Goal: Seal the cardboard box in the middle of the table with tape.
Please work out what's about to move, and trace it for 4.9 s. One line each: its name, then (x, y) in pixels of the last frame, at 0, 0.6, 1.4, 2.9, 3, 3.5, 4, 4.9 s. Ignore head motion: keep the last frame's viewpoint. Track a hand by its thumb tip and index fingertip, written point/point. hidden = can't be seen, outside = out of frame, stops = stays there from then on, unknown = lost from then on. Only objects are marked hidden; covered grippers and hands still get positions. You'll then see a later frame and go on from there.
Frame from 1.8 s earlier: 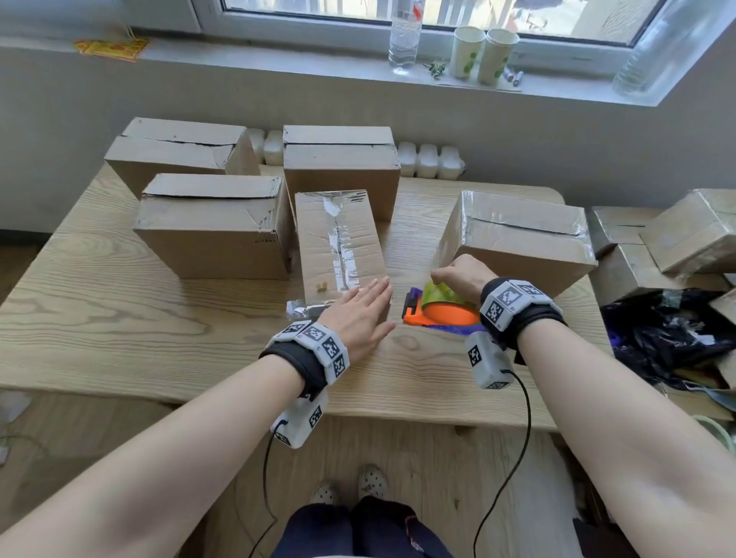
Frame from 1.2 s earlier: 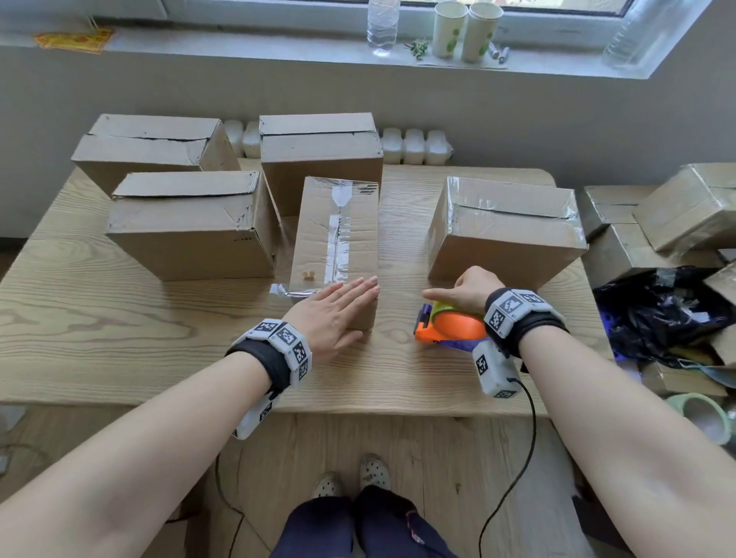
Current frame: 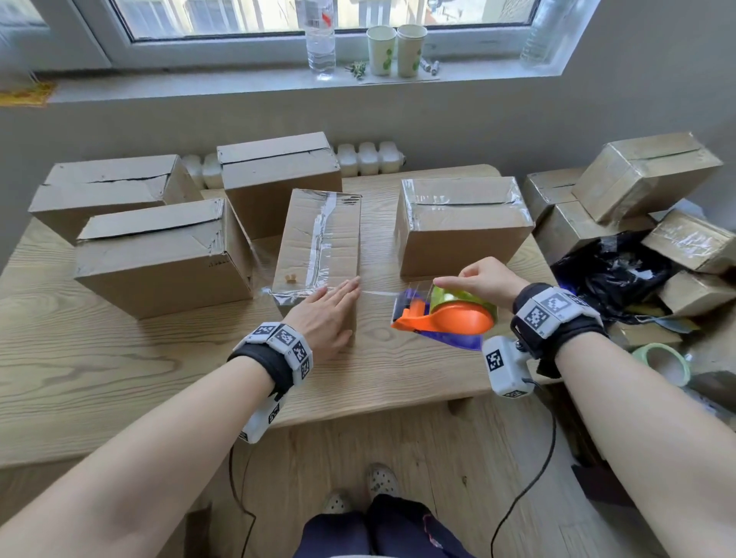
orange and blue tape dispenser: (449, 316) (444, 319) (411, 318) (420, 325) (414, 323) (401, 309) (427, 306) (385, 307)
left hand: (353, 328)/(360, 281) (354, 330)/(364, 279) (358, 329)/(366, 277) (356, 327)/(369, 281) (355, 327)/(366, 280) (354, 328)/(363, 279) (354, 331)/(365, 279) (298, 321)/(275, 279)
right hand: (431, 281)/(467, 291) (445, 287)/(485, 293) (429, 273)/(469, 284) (427, 276)/(465, 290) (422, 273)/(458, 288) (419, 267)/(453, 290) (431, 261)/(463, 280) (400, 333)/(418, 337)

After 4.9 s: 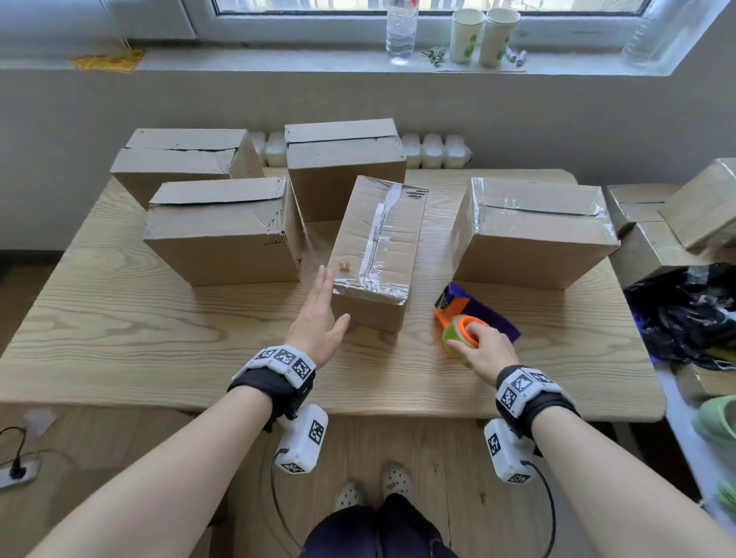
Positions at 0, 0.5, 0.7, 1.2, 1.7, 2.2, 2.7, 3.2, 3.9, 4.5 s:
narrow taped cardboard box: (377, 251) (384, 252) (383, 252) (384, 253) (384, 251) (384, 250) (382, 247) (381, 247) (374, 265) (344, 292)
orange and blue tape dispenser: (468, 322) (455, 334) (450, 338) stops
left hand: (346, 313)/(328, 267) (351, 315)/(334, 273) (351, 307)/(330, 272) (357, 290)/(340, 281) (346, 294)/(340, 288) (344, 297)/(337, 286) (347, 298)/(357, 276) (351, 294)/(357, 280) (327, 287)/(355, 259) (346, 319)/(350, 308)
right hand: (448, 340)/(468, 348) (447, 365)/(453, 353) (451, 332)/(458, 299) (411, 302)/(422, 290) (408, 302)/(421, 294) (417, 302)/(422, 297) (390, 301)/(383, 264) (398, 311)/(390, 272) (389, 323)/(381, 288) (397, 330)/(385, 295)

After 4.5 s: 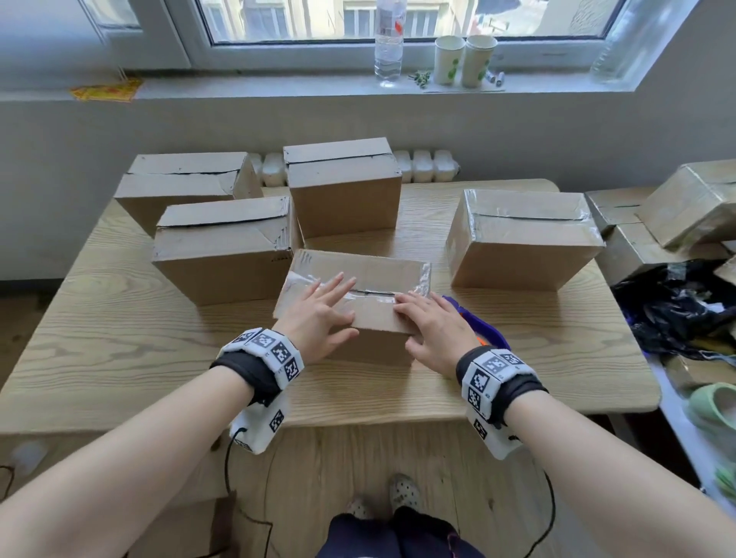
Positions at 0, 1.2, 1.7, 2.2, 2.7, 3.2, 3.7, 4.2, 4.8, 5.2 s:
narrow taped cardboard box: (357, 301) (372, 290) (379, 272) stops
orange and blue tape dispenser: (477, 331) (477, 331) (477, 331) (483, 315) (563, 291) (587, 306) (521, 276) (508, 289) (547, 291) (524, 299)
left hand: (358, 328)/(360, 317) (332, 321)/(329, 293) (370, 314)/(374, 285) (367, 304)/(380, 282) (410, 265)/(440, 236) (411, 255)/(409, 246) (376, 254)/(397, 244) (365, 245)/(356, 234) (345, 259)/(339, 254) (341, 298)/(334, 296)
right hand: (407, 336)/(392, 303) (397, 333)/(409, 293) (442, 307)/(439, 304) (448, 356)/(460, 354) (475, 302)/(485, 299) (443, 271)/(453, 271) (434, 250)/(446, 253) (432, 247)/(448, 251) (463, 242)/(486, 253) (451, 270)/(483, 273)

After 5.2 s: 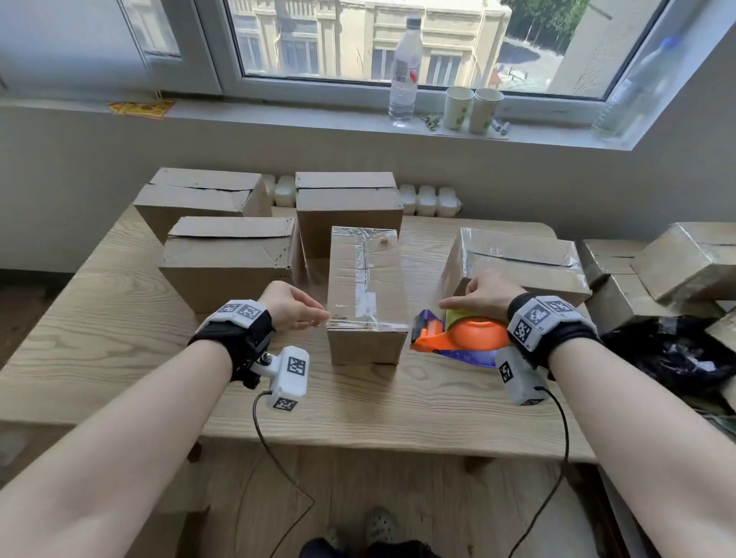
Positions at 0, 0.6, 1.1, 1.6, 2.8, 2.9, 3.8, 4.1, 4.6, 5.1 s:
orange and blue tape dispenser: (462, 337) (445, 332) (446, 335) (463, 342) (530, 371) (536, 371) (512, 349) (503, 342) (487, 332) (491, 341)
left hand: (330, 319)/(324, 317) (331, 320)/(321, 326) (333, 322)/(318, 328) (351, 309)/(367, 291) (393, 353)/(414, 319) (392, 355)/(414, 320) (412, 360)/(420, 316) (413, 358)/(422, 316) (401, 352)/(418, 315) (401, 350)/(421, 316)
right hand: (437, 302)/(468, 309) (425, 318)/(447, 318) (422, 317)/(448, 326) (436, 319)/(450, 327) (498, 347)/(515, 365) (500, 343)/(520, 360) (485, 323)/(529, 332) (478, 324)/(519, 332) (469, 318)/(502, 329) (473, 325)/(508, 338)

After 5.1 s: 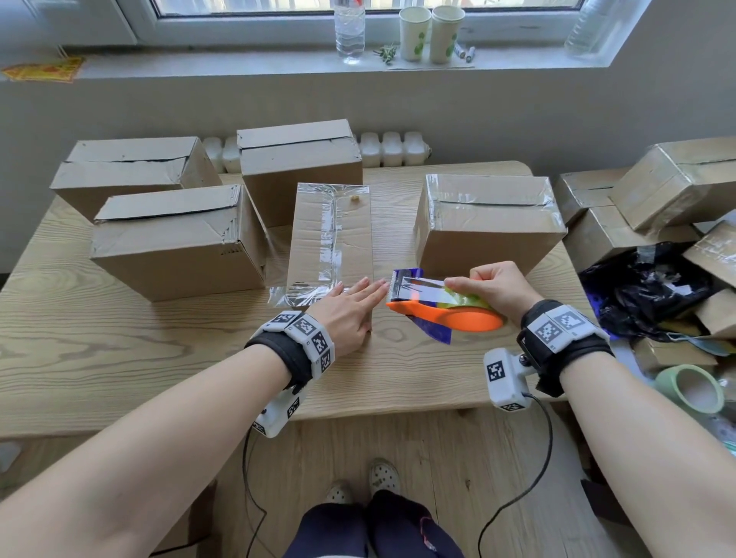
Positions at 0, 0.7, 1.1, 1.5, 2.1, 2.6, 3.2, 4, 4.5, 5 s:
orange and blue tape dispenser: (444, 306) (451, 307) (445, 308) (472, 326) (449, 309) (446, 282) (403, 320) (400, 349) (372, 354) (372, 354)
left hand: (369, 317)/(387, 278) (370, 320)/(388, 280) (370, 323)/(386, 284) (370, 325)/(390, 280) (370, 324)/(389, 281) (364, 329)/(397, 298) (309, 332)/(288, 287) (303, 324)/(286, 284) (296, 312)/(289, 279) (296, 296)/(289, 290)
right hand: (443, 281)/(480, 291) (445, 281)/(484, 291) (439, 282)/(475, 295) (458, 295)/(498, 307) (446, 277)/(477, 297) (447, 248)/(477, 271) (414, 317)/(429, 321) (408, 362)/(414, 354) (388, 329)/(375, 293) (359, 299)/(366, 308)

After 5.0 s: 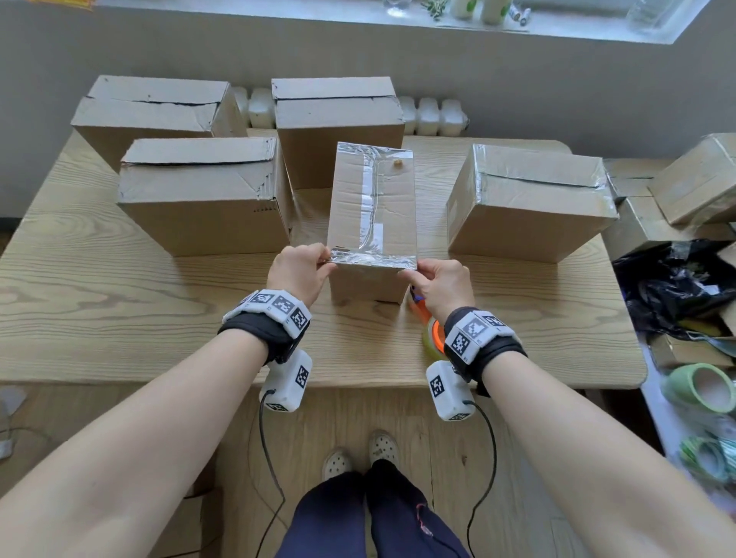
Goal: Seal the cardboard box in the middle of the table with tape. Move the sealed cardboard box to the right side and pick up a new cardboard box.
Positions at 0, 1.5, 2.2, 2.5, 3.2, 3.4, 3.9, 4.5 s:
narrow taped cardboard box: (373, 220) (369, 214) (365, 210) (360, 218) (352, 207) (361, 181) (492, 97) (569, 125)
left hand: (333, 261)/(325, 255) (334, 255)/(329, 253) (320, 257)/(344, 241) (334, 261)/(332, 242) (308, 229)/(311, 220) (315, 209)/(313, 190) (438, 94)/(444, 72) (520, 94)/(536, 76)
right hand: (399, 269)/(404, 279) (379, 270)/(378, 222) (350, 252)/(360, 217) (378, 241)/(398, 202) (376, 254)/(383, 210) (390, 230)/(411, 187) (541, 130)/(565, 95) (637, 131)/(648, 114)

